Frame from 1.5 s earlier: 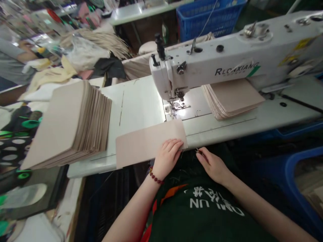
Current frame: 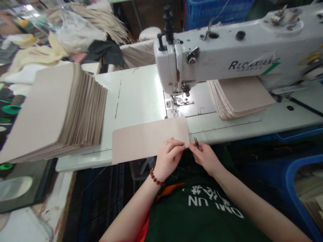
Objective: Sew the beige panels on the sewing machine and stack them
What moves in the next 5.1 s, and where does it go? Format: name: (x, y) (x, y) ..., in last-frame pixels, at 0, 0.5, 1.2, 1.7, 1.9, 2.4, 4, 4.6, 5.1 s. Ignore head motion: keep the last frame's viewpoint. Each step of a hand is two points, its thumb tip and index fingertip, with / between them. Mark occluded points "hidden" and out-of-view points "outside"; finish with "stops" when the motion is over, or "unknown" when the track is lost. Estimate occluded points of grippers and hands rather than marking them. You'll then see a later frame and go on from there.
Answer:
beige panel: (150, 140) (152, 139) (10, 93) (41, 106) (43, 123) (146, 135) (145, 132) (172, 166) (176, 167)
thread snips: (197, 145) (198, 145) (247, 124) (248, 115) (232, 127) (206, 143) (180, 148) (241, 125) (243, 126)
left hand: (182, 150)/(185, 150) (161, 138)/(153, 123) outside (6, 89)/outside outside/(16, 99) (157, 127)/(159, 121) (152, 156)/(148, 136) (107, 154)/(112, 150) (109, 154)/(116, 150)
right hand: (191, 145)/(190, 150) (191, 145)/(191, 149) (235, 121)/(230, 112) (241, 119)/(232, 108) (219, 126)/(217, 120) (202, 145)/(203, 147) (181, 150)/(176, 140) (223, 126)/(219, 128) (224, 127)/(220, 129)

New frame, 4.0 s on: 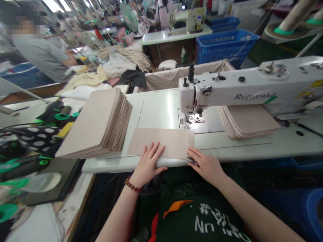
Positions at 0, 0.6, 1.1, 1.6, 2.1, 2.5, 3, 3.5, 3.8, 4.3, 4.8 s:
beige panel: (161, 143) (187, 175) (190, 177) (73, 83) (90, 119) stops
beige panel: (251, 119) (251, 119) (251, 119) (251, 119) (251, 119) (251, 116) (208, 155) (178, 170) (179, 168) (178, 159) (180, 150)
thread snips: (192, 161) (248, 143) (250, 144) (235, 147) (264, 135) (267, 133) (229, 137) (201, 140) (191, 130) stops
left hand: (166, 166)/(164, 147) (138, 157)/(139, 155) (141, 157)/(142, 155) (47, 116)/(59, 102) (93, 141)/(97, 130) (145, 150)/(152, 142) (204, 138)/(200, 131) (167, 150)/(173, 138) (173, 150)/(175, 141) (177, 143)/(179, 131) (180, 139)/(182, 128)
right hand: (193, 163)/(189, 153) (232, 142)/(229, 144) (233, 144)/(230, 145) (226, 144)/(221, 138) (252, 136)/(257, 119) (259, 130)/(255, 125) (221, 205)/(210, 200) (202, 141)/(197, 139) (195, 132)/(186, 123) stops

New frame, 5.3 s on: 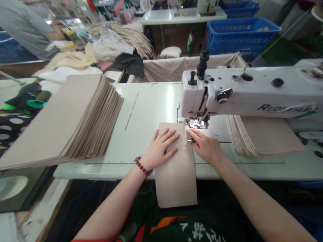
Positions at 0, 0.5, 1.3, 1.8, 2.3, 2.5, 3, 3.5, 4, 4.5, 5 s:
beige panel: (176, 163) (176, 160) (174, 140) (174, 127) (172, 117) (173, 112) (172, 104) (171, 103) (172, 103) (169, 109) (155, 164)
thread snips: (192, 141) (192, 141) (193, 141) (193, 141) (193, 141) (193, 140) (193, 141) (193, 140) (195, 141) (194, 141) (218, 174)
left hand: (177, 148)/(180, 135) (174, 146)/(178, 135) (175, 146)/(179, 137) (174, 147)/(179, 138) (175, 148)/(180, 139) (176, 147)/(181, 137) (178, 139)/(180, 126) (178, 138)/(179, 125) (178, 138)/(177, 122) (174, 132)/(168, 122) (143, 170)/(153, 156)
right hand: (195, 142)/(188, 130) (196, 142)/(188, 131) (196, 142)/(188, 131) (197, 142)/(188, 132) (197, 142)/(188, 132) (196, 142)/(188, 132) (197, 142)/(189, 132) (197, 142)/(189, 132) (196, 142)/(189, 132) (196, 142)/(189, 133) (210, 172)/(206, 168)

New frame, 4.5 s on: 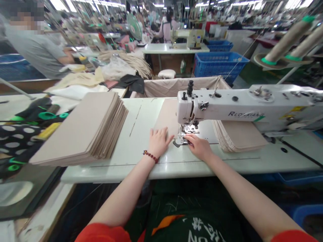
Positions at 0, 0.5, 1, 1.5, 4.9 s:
beige panel: (168, 118) (157, 162) (160, 163) (161, 164) (80, 124)
thread snips: (188, 143) (208, 166) (208, 180) (201, 178) (241, 152)
left hand: (172, 136)/(167, 128) (147, 168)/(155, 156) (196, 179)/(196, 172) (196, 174)/(196, 175) (86, 153)/(87, 139)
right hand: (190, 143)/(184, 136) (202, 164)/(199, 162) (206, 183)/(206, 182) (202, 181)/(201, 184) (236, 152)/(237, 140)

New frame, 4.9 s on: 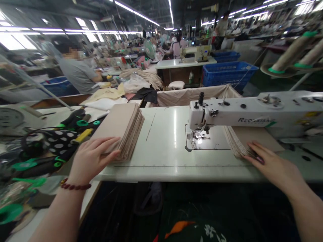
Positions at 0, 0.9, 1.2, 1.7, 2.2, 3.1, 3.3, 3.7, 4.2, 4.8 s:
beige panel: (256, 138) (186, 196) (183, 185) (187, 173) (186, 169) (185, 160) (185, 156) (184, 146) (183, 136) (181, 127)
thread snips: (255, 157) (199, 160) (199, 148) (201, 150) stops
left hand: (119, 151)/(120, 140) (186, 171)/(191, 160) (182, 158)/(186, 149) (186, 152)/(189, 144) (185, 151)/(189, 143) (184, 150)/(188, 143) unknown
right hand: (249, 157)/(249, 145) (198, 164)/(191, 159) (202, 149)/(194, 141) (203, 150)/(196, 141) stops

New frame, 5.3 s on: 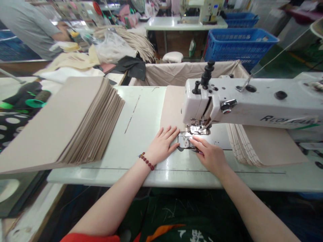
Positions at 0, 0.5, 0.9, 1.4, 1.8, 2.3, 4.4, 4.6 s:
beige panel: (174, 109) (174, 108) (174, 109) (165, 129) (153, 169) (163, 171) (30, 124) (30, 124)
thread snips: (197, 151) (197, 150) (197, 150) (197, 148) (224, 184) (220, 202) hidden (278, 170)
left hand: (179, 144)/(181, 130) (180, 144)/(180, 128) (179, 144)/(179, 127) (165, 135)/(163, 124) (139, 168)/(153, 156) (201, 197)/(200, 189) (37, 166)/(49, 146) (63, 177)/(53, 155)
right hand: (200, 151)/(191, 139) (199, 151)/(191, 140) (199, 150)/(191, 140) (200, 151)/(192, 141) (218, 181)/(211, 175) (216, 203)/(216, 202) unknown

